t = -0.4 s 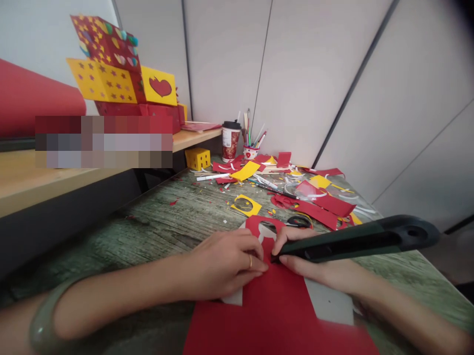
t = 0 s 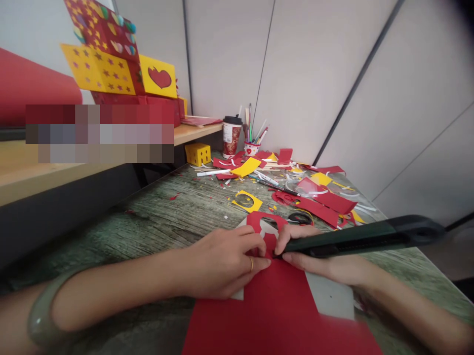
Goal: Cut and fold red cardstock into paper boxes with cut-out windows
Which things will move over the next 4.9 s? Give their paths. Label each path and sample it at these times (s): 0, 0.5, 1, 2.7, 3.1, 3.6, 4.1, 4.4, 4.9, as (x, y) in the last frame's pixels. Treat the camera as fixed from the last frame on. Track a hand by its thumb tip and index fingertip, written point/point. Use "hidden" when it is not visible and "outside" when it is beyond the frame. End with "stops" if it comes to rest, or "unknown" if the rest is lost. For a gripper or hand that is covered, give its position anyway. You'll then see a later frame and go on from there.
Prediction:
red cardstock box template with rabbit cut-out: (276, 311) (275, 309) (274, 311) outside (326, 318) (316, 302) (314, 300) (312, 297) (311, 294)
dark green utility knife: (363, 239) (362, 237) (363, 236) (362, 237) (377, 244) (372, 246) (372, 251) (363, 242) (356, 247)
left hand: (259, 271)/(263, 271) (256, 271)/(269, 268) (254, 271)/(267, 268) outside/(280, 340) (263, 296)/(280, 287) (261, 293)/(279, 282) stops
right hand: (286, 257)/(280, 259) (287, 256)/(283, 257) (288, 256)/(286, 258) (291, 262)/(284, 263) (292, 259)/(288, 261) stops

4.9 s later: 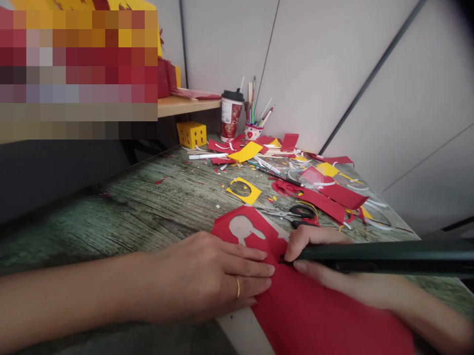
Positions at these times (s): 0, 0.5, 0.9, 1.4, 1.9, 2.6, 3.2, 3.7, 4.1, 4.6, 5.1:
red cardstock box template with rabbit cut-out: (318, 314) (316, 317) (317, 318) (316, 318) (316, 319) (311, 315) (312, 316) (311, 318) (310, 317) (312, 317) (323, 327)
dark green utility knife: (385, 257) (379, 256) (380, 256) (379, 256) (376, 259) (363, 266) (366, 272) (367, 278) (366, 278) (369, 276) (398, 272)
left hand: (254, 302)/(274, 291) (253, 301)/(272, 288) (253, 299)/(271, 286) (252, 301)/(271, 287) (253, 301)/(272, 287) (247, 300)/(271, 286) (247, 296)/(270, 285) (249, 298)/(269, 285) (251, 295)/(269, 286) (250, 294)/(268, 285) (268, 266)/(284, 264)
right hand: (298, 262)/(294, 264) (298, 265)/(294, 264) (299, 265)/(294, 264) (299, 264)/(293, 264) (298, 265)/(292, 263) (301, 265)/(301, 269) (303, 272)/(304, 272) (301, 269)/(306, 271) (304, 270)/(308, 274) (308, 276)/(310, 275) (311, 275)/(306, 278)

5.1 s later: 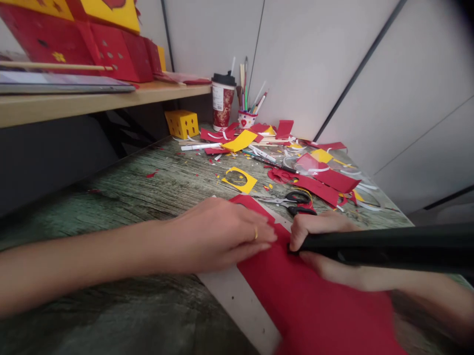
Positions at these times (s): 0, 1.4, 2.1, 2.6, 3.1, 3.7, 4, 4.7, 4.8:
red cardstock box template with rabbit cut-out: (318, 301) (325, 310) (320, 289) (315, 288) stops
dark green utility knife: (389, 248) outside (398, 217) (378, 226) (377, 226) (375, 242) (368, 243) (366, 236) (367, 236)
left hand: (266, 250)/(282, 247) (264, 255)/(234, 219) (263, 240)/(272, 232) (259, 236)/(272, 232) (260, 236)/(274, 232) (260, 238)/(263, 243) stops
right hand: (307, 255)/(303, 258) (314, 245)/(310, 240) (289, 231)/(287, 231) (286, 236)/(286, 233) (285, 234)/(285, 234) (286, 237)/(281, 243) (290, 238)/(286, 244) (291, 237)/(285, 238) (291, 237)/(285, 239)

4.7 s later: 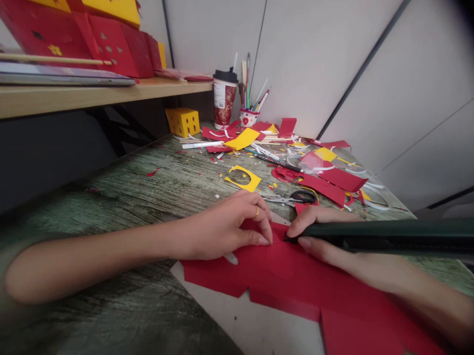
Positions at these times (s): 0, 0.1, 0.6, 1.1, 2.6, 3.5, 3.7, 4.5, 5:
red cardstock box template with rabbit cut-out: (327, 294) (327, 293) (327, 292) (326, 293) (324, 296) (323, 296) (323, 295) (332, 297) (290, 291)
dark green utility knife: (385, 238) (387, 238) (384, 237) (383, 238) (375, 252) (374, 252) (373, 253) (442, 246) outside
left hand: (267, 239)/(270, 245) (267, 239)/(270, 245) (267, 239)/(271, 246) (267, 239)/(271, 246) (263, 236)/(273, 249) (265, 237)/(274, 247) (264, 237)/(274, 248) (263, 233)/(272, 226) (272, 274)/(286, 269)
right hand: (300, 238)/(294, 240) (300, 238)/(295, 241) (297, 239)/(291, 241) (297, 240)/(292, 244) (308, 244)/(303, 248) (310, 247)/(308, 252) (311, 249)/(309, 253) (310, 251)/(303, 256) (312, 251)/(307, 255)

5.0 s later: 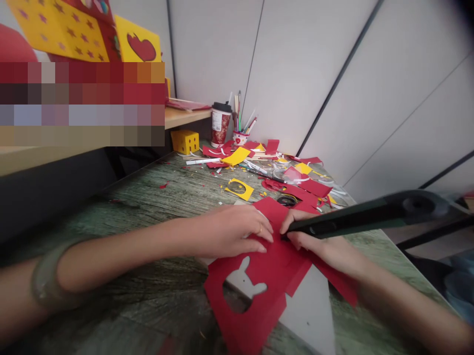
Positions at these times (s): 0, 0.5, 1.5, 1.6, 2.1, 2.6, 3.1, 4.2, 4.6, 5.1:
red cardstock box template with rabbit cut-out: (278, 258) (278, 258) (293, 237) (295, 236) (296, 214) (291, 199) (290, 207) (299, 232) (296, 240) (285, 245)
dark green utility knife: (370, 216) (376, 232) (385, 256) (386, 258) (385, 274) stops
left hand: (266, 248)/(275, 247) (261, 248)/(276, 252) (275, 224)/(275, 215) (280, 224)/(279, 216) (281, 187)/(281, 181) (279, 179)/(282, 173) (292, 194)/(291, 187) (314, 244)/(305, 216) (312, 231)/(303, 202) (306, 214)/(304, 201)

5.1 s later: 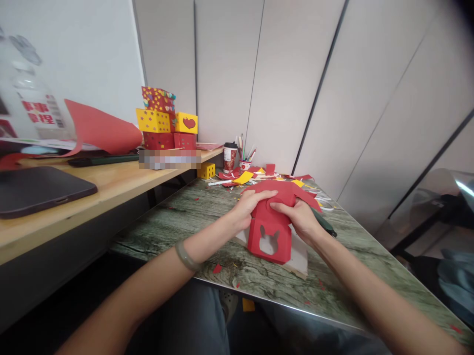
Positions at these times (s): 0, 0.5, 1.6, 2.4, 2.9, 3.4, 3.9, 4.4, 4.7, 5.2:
red cardstock box template with rabbit cut-out: (273, 212) (275, 214) (274, 211) (275, 206) (275, 209) (276, 210) (277, 202) stops
right hand: (273, 203)/(271, 194) (272, 208)/(271, 198) (272, 203)/(272, 200) (285, 192)/(279, 190) (285, 193)/(279, 192) (286, 193)/(279, 191) (287, 192)/(283, 194) (281, 200)/(280, 196) (280, 200)/(279, 194) (282, 199)/(278, 191)

